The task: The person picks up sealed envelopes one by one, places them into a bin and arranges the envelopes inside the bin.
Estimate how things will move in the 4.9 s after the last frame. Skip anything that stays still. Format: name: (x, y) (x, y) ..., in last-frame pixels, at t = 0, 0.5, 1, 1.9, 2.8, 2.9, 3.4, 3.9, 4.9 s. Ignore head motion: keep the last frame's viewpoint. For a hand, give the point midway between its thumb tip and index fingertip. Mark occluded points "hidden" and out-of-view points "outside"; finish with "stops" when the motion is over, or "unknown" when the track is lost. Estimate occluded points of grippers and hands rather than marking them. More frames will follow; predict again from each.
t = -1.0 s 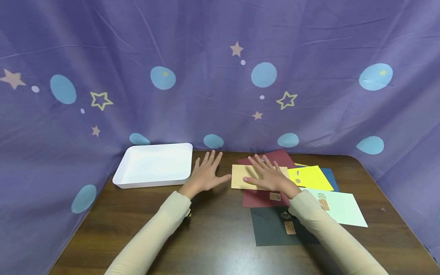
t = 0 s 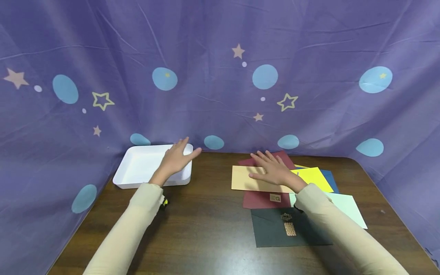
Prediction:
white plastic tray: (154, 166) (154, 166) (156, 165) (182, 171) (201, 178) stops
left hand: (188, 143) (131, 150) (114, 171) (139, 178) (158, 183) (159, 184) (163, 175) (165, 172) (166, 174)
right hand: (246, 164) (261, 162) (274, 167) (278, 167) (274, 166) (274, 166) (274, 167) (275, 169) (277, 173)

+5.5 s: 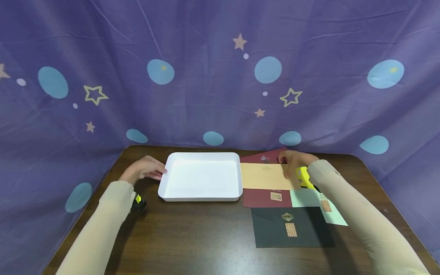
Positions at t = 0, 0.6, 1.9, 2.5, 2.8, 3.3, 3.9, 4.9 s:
tan envelope: (267, 176) (270, 173) (273, 170) (274, 171) (273, 171) (274, 173) (274, 171) (266, 161)
right hand: (278, 171) (282, 168) (294, 163) (294, 167) (293, 167) (295, 170) (295, 167) (289, 161)

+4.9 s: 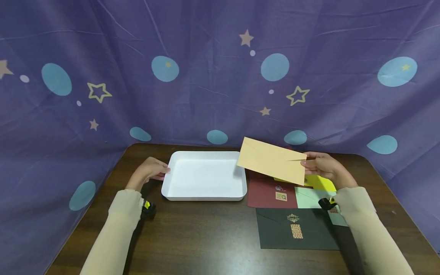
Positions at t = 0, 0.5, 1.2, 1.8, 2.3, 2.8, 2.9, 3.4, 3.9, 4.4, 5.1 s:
tan envelope: (272, 161) (259, 161) (241, 170) (232, 173) (228, 173) (226, 174) (225, 174) (218, 173) (213, 172) (209, 172) (203, 174)
right hand: (295, 161) (283, 160) (265, 162) (255, 164) (250, 161) (248, 161) (246, 161) (239, 162) (234, 163) (229, 161) (224, 165)

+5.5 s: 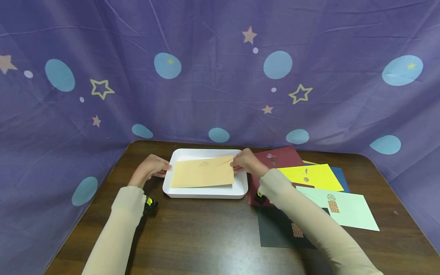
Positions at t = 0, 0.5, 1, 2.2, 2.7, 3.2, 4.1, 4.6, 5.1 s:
right hand: (225, 164) (226, 166) (227, 164) (228, 164) (228, 167) (230, 164) (246, 167) (263, 174) (276, 180)

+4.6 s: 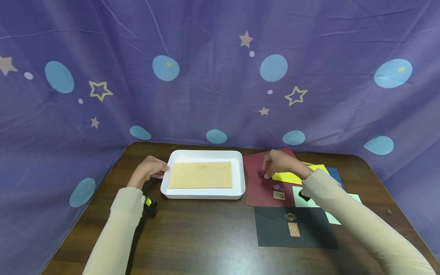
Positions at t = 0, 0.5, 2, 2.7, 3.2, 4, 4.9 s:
maroon envelope with a stamp: (278, 192) (278, 192) (278, 192) (278, 193) (279, 191) (280, 187) (279, 177)
right hand: (260, 175) (273, 181) (274, 186) (275, 188) (277, 185) (282, 179) (284, 168)

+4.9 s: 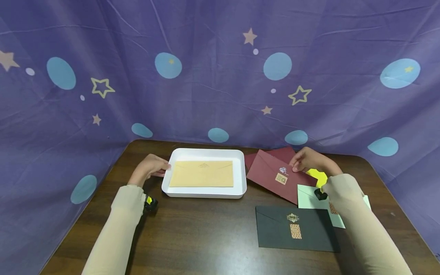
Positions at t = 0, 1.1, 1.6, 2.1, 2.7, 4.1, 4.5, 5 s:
maroon envelope with a stamp: (281, 177) (276, 160) (263, 157) (248, 153) (225, 152) (211, 171) stops
right hand: (286, 169) (284, 154) (271, 150) (255, 146) (233, 144) (214, 157) (213, 161) (211, 161)

